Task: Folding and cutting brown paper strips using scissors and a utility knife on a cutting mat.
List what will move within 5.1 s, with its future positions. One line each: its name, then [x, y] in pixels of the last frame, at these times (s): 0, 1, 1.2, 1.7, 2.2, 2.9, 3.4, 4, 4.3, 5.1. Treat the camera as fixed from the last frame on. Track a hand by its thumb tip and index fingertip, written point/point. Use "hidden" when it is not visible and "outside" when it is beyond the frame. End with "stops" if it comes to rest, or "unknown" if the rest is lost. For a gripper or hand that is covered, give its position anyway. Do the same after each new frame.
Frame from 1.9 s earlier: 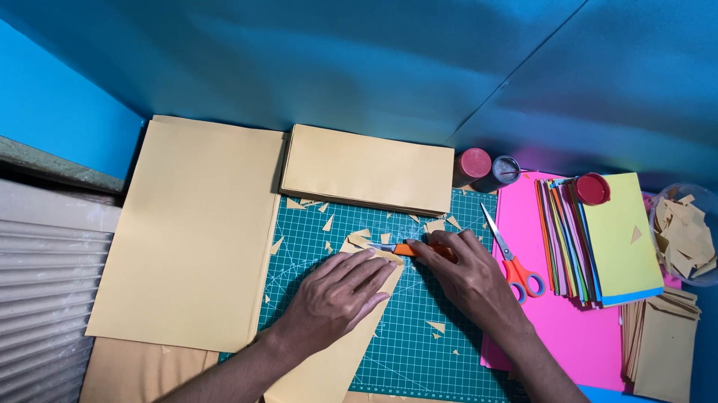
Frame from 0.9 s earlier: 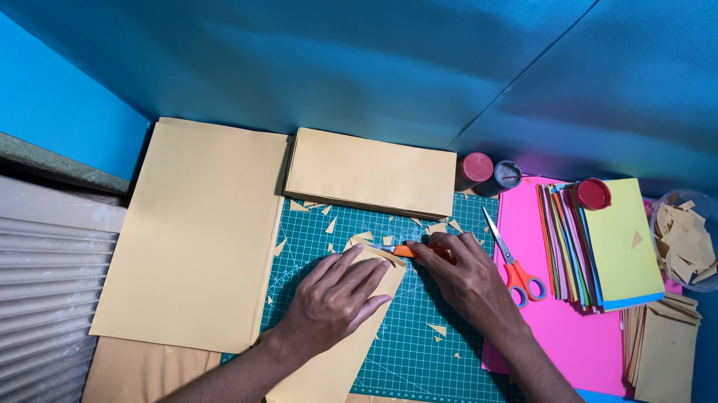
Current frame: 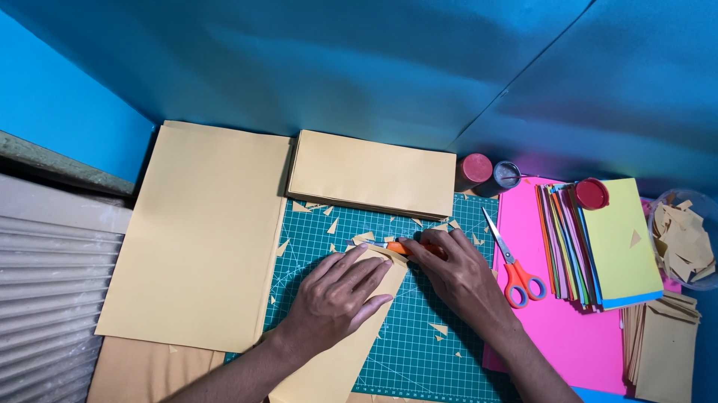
long brown paper envelope: [339, 347] [337, 345] [336, 345] [343, 345] [360, 348] [388, 297] [381, 317] [394, 327] [390, 325] [395, 337]
orange utility knife: [412, 250] [443, 256] [480, 272] [499, 286] [512, 290] [526, 302] [537, 311] stops
thin brown paper offcut strip: hidden [378, 248] [384, 253] [408, 243] stops
left hand: [390, 298]/[387, 262] [370, 295]/[399, 282] [387, 296]/[384, 262] [387, 292]/[385, 247] [367, 261]/[368, 251] [306, 314]/[307, 259] [391, 272]/[387, 228] [398, 249]/[394, 236] [391, 255]/[392, 235] [400, 260]/[398, 258]
right hand: [420, 263]/[405, 237] [449, 274]/[444, 245] [483, 286]/[481, 265] [488, 293]/[494, 275] [492, 286]/[514, 264] [466, 270]/[481, 228] [431, 249]/[443, 207] [421, 258]/[425, 229] [417, 269]/[419, 231] [424, 252]/[421, 253]

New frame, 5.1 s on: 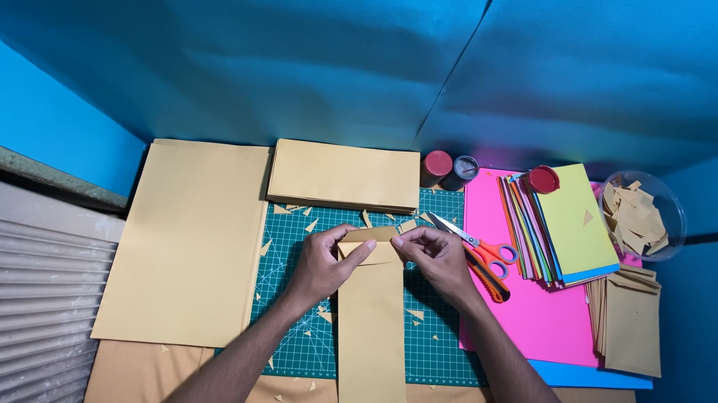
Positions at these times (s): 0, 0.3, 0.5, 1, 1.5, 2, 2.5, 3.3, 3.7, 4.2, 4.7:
long brown paper envelope: [371, 319] [371, 319] [374, 318] [375, 318] [379, 323] [381, 324] [384, 319] [401, 307] [392, 311] stops
left hand: [371, 246]/[371, 246] [373, 246]/[371, 247] [373, 246]/[373, 247] [371, 248]/[371, 247] [374, 251]/[374, 250] [378, 255]/[377, 255] [374, 255]/[373, 256] [362, 243]/[365, 241] [358, 244]/[360, 242] [361, 247]/[363, 242] [368, 254]/[357, 227]
right hand: [395, 240]/[393, 241] [395, 245]/[392, 242] [396, 246]/[392, 244] [405, 237]/[392, 237] [393, 250]/[387, 248] [386, 257]/[381, 254] [394, 251]/[389, 250] [418, 233]/[416, 230] [415, 237]/[412, 229] [405, 239]/[404, 240] [408, 242]/[408, 244]

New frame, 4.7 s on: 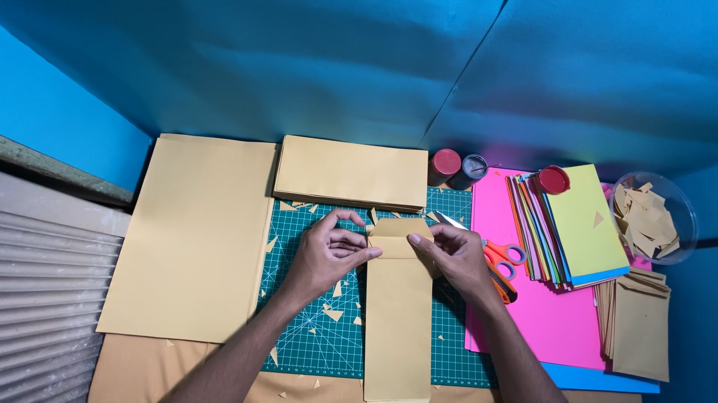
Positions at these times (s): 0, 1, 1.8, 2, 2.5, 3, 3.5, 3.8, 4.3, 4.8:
left hand: [374, 253]/[364, 225] [369, 243]/[373, 234] [369, 241]/[372, 247] [368, 245]/[371, 245] [371, 248]/[370, 243] [364, 244]/[369, 241] [378, 260]/[380, 247] [379, 263]/[379, 250] stops
right hand: [415, 241]/[415, 243] [411, 239]/[411, 242] [411, 242]/[410, 244] [410, 241]/[409, 242] [409, 241]/[409, 241] [408, 240]/[410, 241] [399, 250]/[402, 241] [397, 253]/[399, 247] [392, 257]/[398, 245] [392, 249]/[397, 238]

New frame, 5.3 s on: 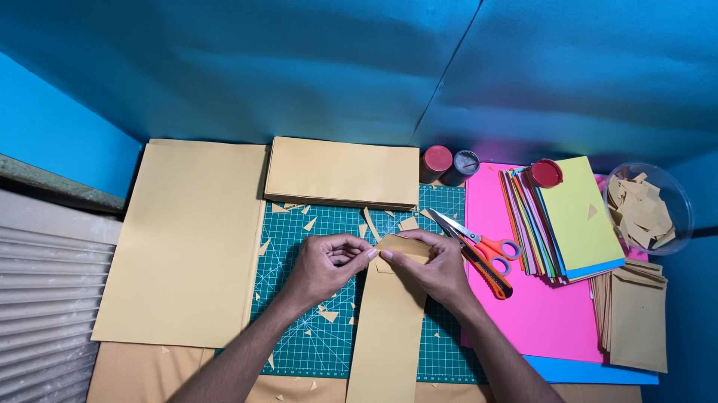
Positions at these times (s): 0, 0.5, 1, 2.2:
long brown paper envelope: [389, 320] [388, 321] [385, 321] [362, 314]
left hand: [369, 254]/[373, 250] [371, 256]/[374, 249] [368, 252]/[371, 248] [364, 257]/[357, 222]
right hand: [383, 255]/[388, 240] [382, 253]/[387, 238] [380, 253]/[386, 239] [428, 226]/[429, 207]

